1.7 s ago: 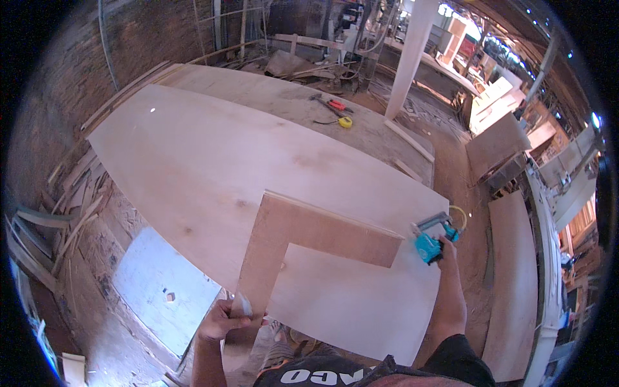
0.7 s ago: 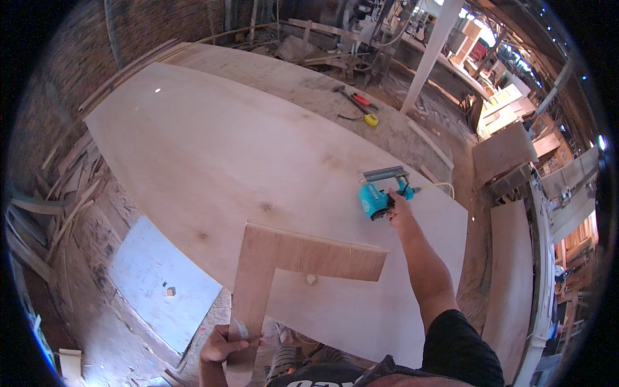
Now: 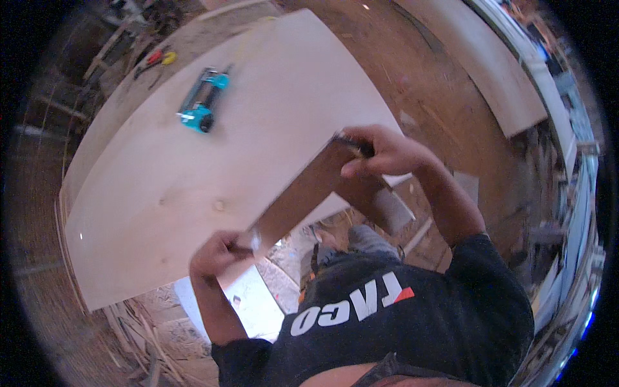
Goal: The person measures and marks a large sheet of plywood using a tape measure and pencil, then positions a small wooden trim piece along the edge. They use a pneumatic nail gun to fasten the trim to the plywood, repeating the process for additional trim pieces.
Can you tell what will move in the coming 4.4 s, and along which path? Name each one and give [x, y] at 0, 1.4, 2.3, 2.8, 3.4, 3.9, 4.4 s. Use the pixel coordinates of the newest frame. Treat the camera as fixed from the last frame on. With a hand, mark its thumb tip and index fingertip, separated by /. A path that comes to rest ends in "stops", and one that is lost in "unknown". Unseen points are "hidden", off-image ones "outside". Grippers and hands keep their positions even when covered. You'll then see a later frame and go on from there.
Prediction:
L-shaped wooden try square: [334, 169] [366, 188] [369, 162] [369, 162] [370, 163] [366, 170] [370, 166]
black marking pen: [354, 142] [449, 168] [411, 188] [410, 188] [412, 188] [426, 187] [395, 95]
left hand: [251, 257]/[254, 246] [350, 224]/[356, 187] [345, 196]/[354, 162] [350, 196]/[359, 162] [352, 198]/[359, 163] [348, 200]/[355, 167] [352, 200]/[359, 168]
right hand: [344, 176]/[335, 154] [437, 156]/[423, 168] [388, 178]/[382, 179] [388, 178]/[381, 180] [390, 177]/[382, 179] [404, 181]/[398, 186] [381, 94]/[376, 93]

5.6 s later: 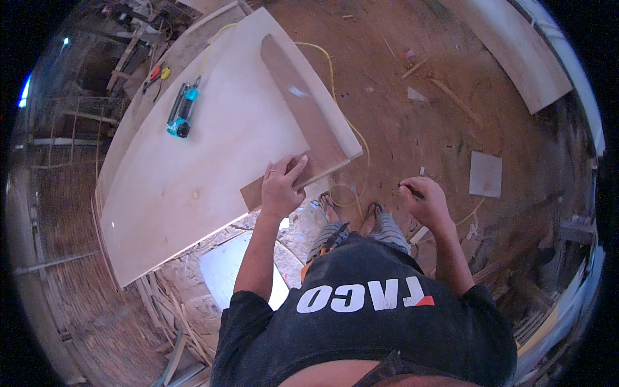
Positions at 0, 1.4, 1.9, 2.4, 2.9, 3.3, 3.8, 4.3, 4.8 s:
L-shaped wooden try square: [323, 155] [179, 171] stops
black marking pen: [412, 190] [247, 177] stops
short wooden trim piece: hidden hidden hidden [223, 32] [223, 32] [223, 32] [217, 38] [335, 68] [319, 71]
left hand: [301, 191]/[307, 159] [198, 176]/[182, 171] [297, 125]/[271, 119] [311, 96]/[282, 95] [315, 66]/[285, 70] [312, 66]/[293, 73] [349, 57]/[350, 65] [342, 88]/[333, 89] [338, 115]/[329, 119]
right hand: [405, 190]/[406, 185] [309, 177]/[316, 170] [450, 161]/[452, 158] [454, 120]/[454, 119] [394, 34]/[395, 34] [264, 13]/[263, 14] [228, 37]/[227, 37] [330, 58]/[321, 63] [299, 57]/[295, 61]

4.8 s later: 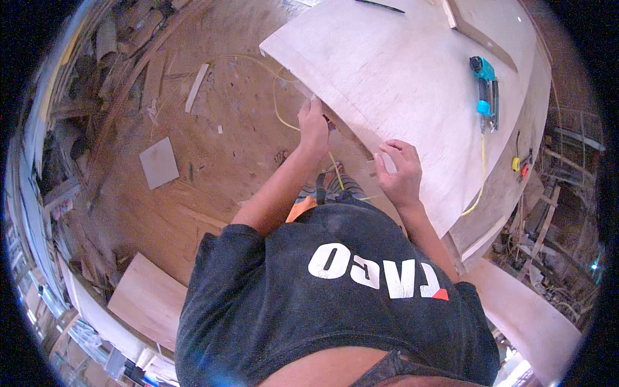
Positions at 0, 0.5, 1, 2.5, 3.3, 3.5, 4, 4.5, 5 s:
short wooden trim piece: [350, 134] [355, 136] [345, 128] [315, 96] [325, 105] [336, 116] [336, 118] [320, 101] hidden
left hand: [312, 96]/[322, 94] [331, 106]/[343, 101] [320, 97]/[340, 90] [280, 64]/[295, 53] [301, 81]/[320, 69] [320, 76]/[331, 75] [321, 82]/[330, 83] [285, 83]/[323, 71] [323, 75]/[329, 80]
right hand: [380, 156]/[384, 146] [385, 159]/[390, 153] [372, 148]/[377, 134] [358, 133]/[357, 111] [346, 128]/[355, 110] [345, 129]/[353, 109] [346, 130]/[351, 114] stops

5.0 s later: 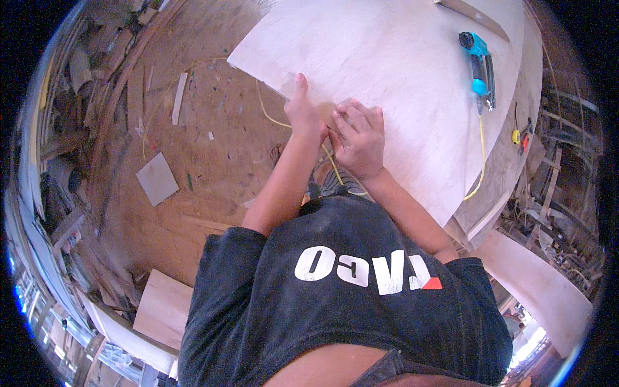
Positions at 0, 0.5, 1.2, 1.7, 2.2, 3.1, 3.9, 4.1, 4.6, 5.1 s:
teal pneumatic nail gun: [477, 67] [480, 58] [475, 88] [375, 103] [362, 97] [433, 139] [427, 189] [370, 132] [356, 127] [335, 103]
short wooden trim piece: hidden hidden hidden hidden hidden hidden [319, 121] [294, 104] [296, 107] [282, 97]
left hand: [301, 75]/[309, 77] [295, 83]/[299, 81] [304, 78]/[303, 77] [308, 81]/[311, 84] [308, 80]/[308, 82] [310, 79]/[311, 83] [312, 83]/[328, 87] [315, 93]/[323, 94] [318, 97]/[321, 93] [301, 85]/[308, 88]
right hand: [333, 131]/[336, 115] [471, 72]/[481, 75] [478, 103]/[481, 95] [381, 124]/[385, 113] [371, 121]/[375, 110] [431, 147]/[440, 148] [428, 176]/[434, 184] [373, 128]/[390, 140] [360, 123]/[378, 128] [345, 98]/[363, 107]

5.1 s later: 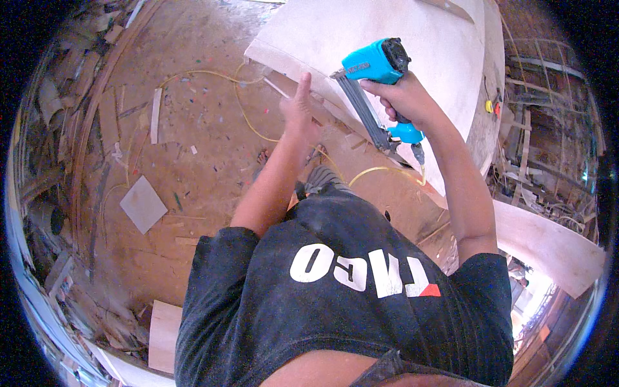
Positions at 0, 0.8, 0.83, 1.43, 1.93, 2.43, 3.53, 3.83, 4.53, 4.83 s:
teal pneumatic nail gun: [378, 87] [369, 76] [367, 75] [352, 57] [329, 37] [335, 46] [480, 171] [469, 158] [469, 165] [469, 165]
short wooden trim piece: [288, 92] [274, 84] [273, 85] [275, 86] [289, 84] [294, 91] [210, 139] [227, 163] [381, 109] [421, 112]
left hand: [310, 79]/[310, 82] [287, 64]/[290, 65] [286, 65]/[291, 65] [278, 69]/[291, 70] [299, 77]/[310, 78] [303, 82]/[310, 83] [197, 133]/[207, 127] [215, 157]/[218, 151] [400, 114]/[384, 87] [433, 120]/[432, 100]
right hand: [363, 86]/[378, 93] [352, 79]/[367, 85] [351, 77]/[366, 85] [338, 62]/[357, 66] [312, 40]/[335, 45] [318, 50]/[334, 54] [474, 169]/[481, 166] [456, 153]/[469, 149] [429, 208]/[438, 202] [410, 232]/[416, 227]

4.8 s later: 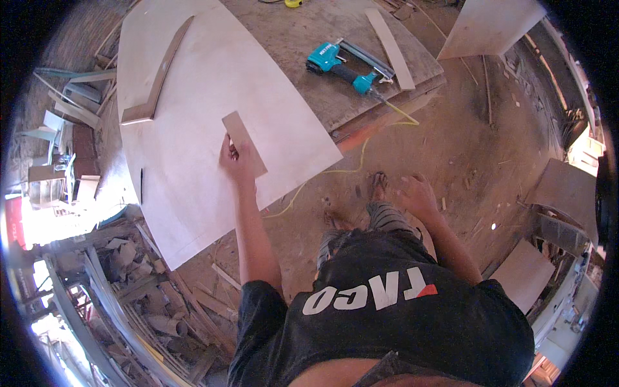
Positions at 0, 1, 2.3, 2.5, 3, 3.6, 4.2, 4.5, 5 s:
short wooden trim piece: [245, 144] [247, 144] [246, 140] [254, 135] [264, 132] stops
left hand: [245, 143]/[229, 134] [276, 159]/[251, 154] [280, 156]/[255, 149] [287, 150]/[260, 144] [285, 155]/[241, 160] [328, 84]/[292, 78] [380, 24]/[357, 22] [335, 10]/[315, 15] [283, 13]/[264, 18]
right hand: [399, 192]/[403, 177] [443, 171]/[443, 168] [430, 202]/[431, 201] [436, 196]/[436, 195] [444, 182]/[444, 182] [460, 190]/[459, 191] [498, 123]/[498, 125] [482, 93]/[482, 95] [462, 63]/[463, 65]

